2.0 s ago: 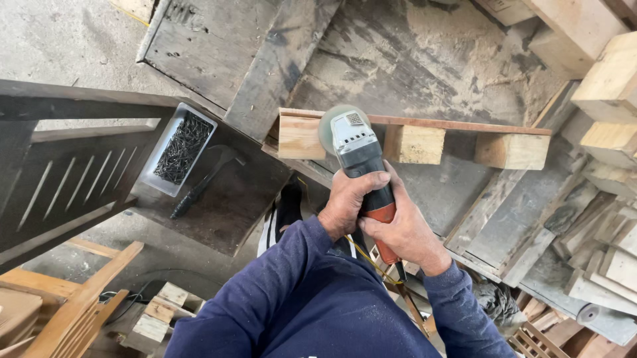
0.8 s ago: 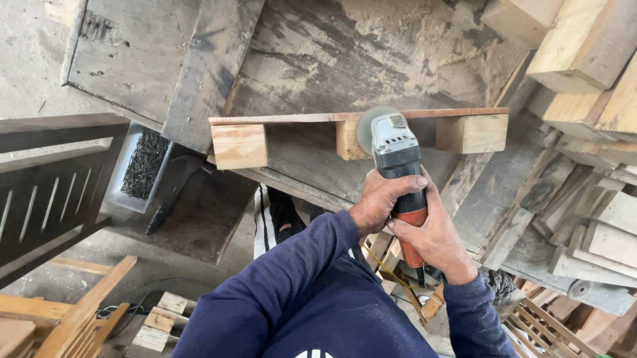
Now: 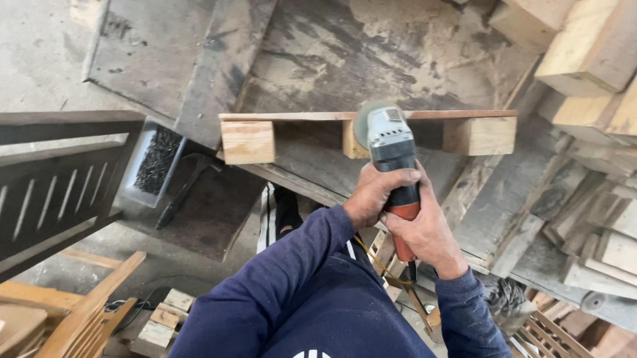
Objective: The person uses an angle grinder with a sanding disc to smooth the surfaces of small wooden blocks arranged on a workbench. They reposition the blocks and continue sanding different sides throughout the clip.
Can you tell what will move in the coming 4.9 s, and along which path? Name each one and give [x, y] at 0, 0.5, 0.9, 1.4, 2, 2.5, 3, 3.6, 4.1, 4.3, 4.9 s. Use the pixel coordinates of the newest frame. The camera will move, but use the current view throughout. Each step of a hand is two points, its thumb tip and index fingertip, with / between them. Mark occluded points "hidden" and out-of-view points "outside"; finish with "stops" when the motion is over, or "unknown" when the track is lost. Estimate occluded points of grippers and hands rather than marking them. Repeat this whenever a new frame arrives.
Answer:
orange and black angle grinder: [394, 160] [305, 154] [282, 167] [275, 189] [293, 201] [313, 196] [314, 182] [322, 167] [319, 174] [311, 192] [282, 173]
left hand: [412, 174]/[412, 170] [322, 162]/[326, 151] [299, 172]/[306, 161] [295, 199]/[298, 189] [312, 210]/[314, 199] [331, 203]/[330, 193] [335, 195]/[335, 185] [342, 189]/[344, 176] [339, 189]/[337, 177] [330, 198]/[330, 187] [301, 181]/[305, 175]
right hand: [385, 218]/[413, 162] [313, 215]/[328, 144] [300, 225]/[301, 157] [296, 252]/[297, 182] [313, 258]/[315, 192] [326, 249]/[331, 187] [327, 244]/[335, 182] [332, 234]/[344, 169] [331, 238]/[342, 171] [322, 248]/[329, 182] [302, 232]/[305, 173]

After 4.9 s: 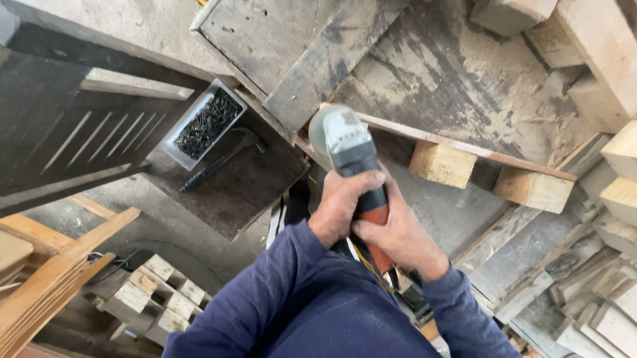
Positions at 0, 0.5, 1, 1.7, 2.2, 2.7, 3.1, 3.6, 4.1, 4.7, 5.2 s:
orange and black angle grinder: [355, 164] [354, 175] [352, 204] [353, 193] [383, 165] [449, 193] [488, 206] [508, 211] [458, 227] [446, 216] [444, 211]
left hand: [375, 179]/[375, 174] [377, 189]/[374, 180] [372, 217]/[368, 203] [372, 205]/[369, 193] [400, 180]/[400, 171] [467, 212]/[462, 202] [506, 228]/[500, 220] [521, 229]/[512, 225] [480, 244]/[473, 234] [464, 231]/[458, 224] [463, 229]/[459, 222]
right hand: [358, 227]/[373, 172] [356, 237]/[375, 174] [358, 260]/[372, 198] [353, 254]/[373, 188] [375, 225]/[407, 165] [429, 247]/[467, 198] [468, 257]/[502, 214] [489, 257]/[515, 220] [440, 275]/[473, 230] [433, 264]/[462, 219] [432, 265]/[455, 216]

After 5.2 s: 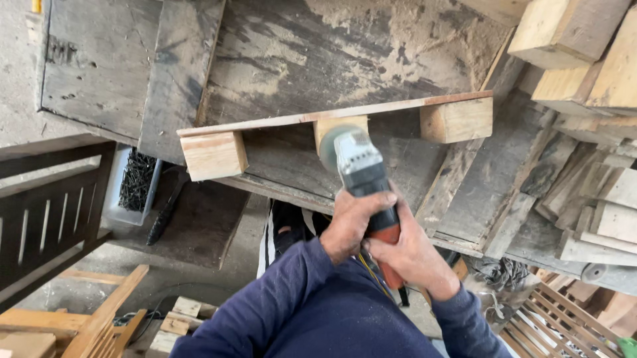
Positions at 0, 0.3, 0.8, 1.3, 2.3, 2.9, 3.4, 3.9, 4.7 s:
orange and black angle grinder: [367, 184] [358, 187] [335, 171] [375, 169] [339, 164] [361, 175] [363, 210] [372, 210] [384, 198]
left hand: [388, 196]/[388, 188] [379, 196]/[378, 186] [355, 182]/[357, 172] [397, 184]/[393, 174] [359, 175]/[362, 165] [383, 190]/[380, 180] [383, 224]/[379, 210] [394, 221]/[392, 207] [405, 221]/[403, 213]
right hand: [369, 245]/[387, 181] [361, 243]/[378, 180] [346, 232]/[358, 165] [378, 231]/[402, 166] [348, 225]/[365, 157] [364, 240]/[386, 172] [366, 269]/[384, 203] [374, 264]/[393, 197] [381, 260]/[400, 209]

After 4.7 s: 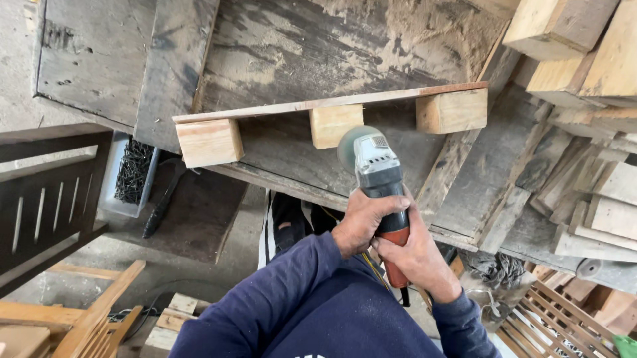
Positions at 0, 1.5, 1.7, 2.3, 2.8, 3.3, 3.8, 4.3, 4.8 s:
orange and black angle grinder: [382, 186] [363, 173] [372, 185] [384, 176] [385, 164] [392, 178] [353, 191] [343, 160] [385, 152]
left hand: [404, 208]/[402, 201] [385, 196]/[385, 188] [392, 192]/[390, 181] [406, 183]/[402, 174] [406, 183]/[405, 179] [413, 192]/[411, 186] [374, 200]/[371, 189] [361, 172]/[362, 165] [403, 166]/[401, 160]
right hand: [379, 247]/[399, 198] [366, 239]/[385, 178] [370, 238]/[391, 177] [381, 229]/[401, 167] [386, 227]/[402, 176] [389, 238]/[405, 184] [362, 250]/[375, 183] [346, 220]/[369, 156] [381, 206]/[410, 143]

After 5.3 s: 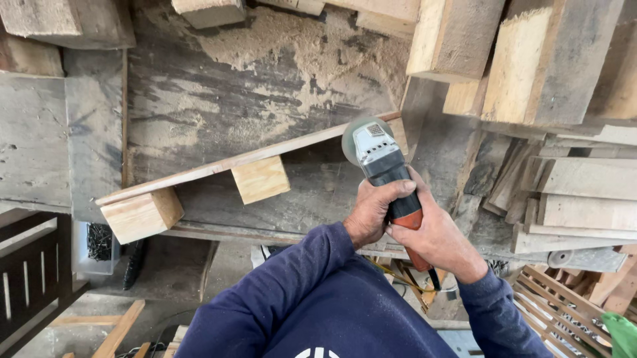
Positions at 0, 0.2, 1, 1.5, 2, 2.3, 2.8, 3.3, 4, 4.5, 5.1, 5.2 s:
orange and black angle grinder: [386, 173] [400, 172] [423, 164] [395, 172] [409, 175] [389, 193] [396, 206] [400, 214] [415, 212] [431, 200] [426, 192] [418, 188]
left hand: [409, 184]/[407, 174] [422, 184]/[418, 173] [443, 178]/[440, 174] [417, 183]/[412, 175] [429, 188]/[421, 175] [413, 207]/[407, 198] [420, 216]/[414, 206] [423, 226]/[422, 218] [434, 232]/[433, 221] [450, 218]/[448, 208] [444, 209]/[443, 199] [438, 204]/[436, 195]
right hand: [392, 228]/[411, 168] [401, 226]/[427, 166] [417, 214]/[443, 162] [401, 226]/[422, 166] [408, 228]/[434, 171] [397, 249]/[412, 187] [397, 260]/[415, 196] [401, 268]/[422, 205] [414, 268]/[431, 217] [425, 257]/[447, 204] [417, 245]/[445, 191] [411, 243]/[441, 187]

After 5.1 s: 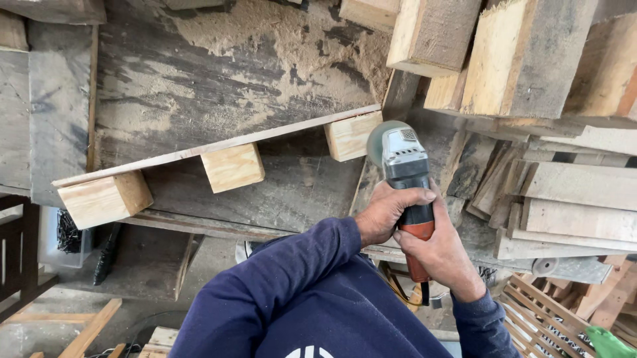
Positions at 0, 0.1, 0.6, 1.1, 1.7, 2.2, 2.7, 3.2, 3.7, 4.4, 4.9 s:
orange and black angle grinder: [408, 178] [400, 173] [410, 156] [403, 157] [408, 158] [406, 181] [384, 178] [382, 168] [396, 194] [396, 192] [389, 209]
left hand: [427, 195]/[426, 186] [419, 189]/[419, 181] [430, 173]/[429, 167] [424, 173]/[423, 166] [430, 172]/[430, 176] [430, 190]/[425, 182] [404, 186]/[397, 173] [401, 191]/[400, 184] [419, 195]/[416, 188] [419, 201]/[417, 193] [407, 227]/[406, 217]
right hand: [397, 233]/[428, 177] [391, 230]/[424, 172] [400, 212]/[424, 164] [398, 212]/[428, 153] [401, 215]/[417, 172] [400, 235]/[428, 181] [383, 229]/[404, 167] [384, 231]/[406, 174] [394, 238]/[416, 178] [388, 243]/[412, 203] [376, 266]/[409, 213]

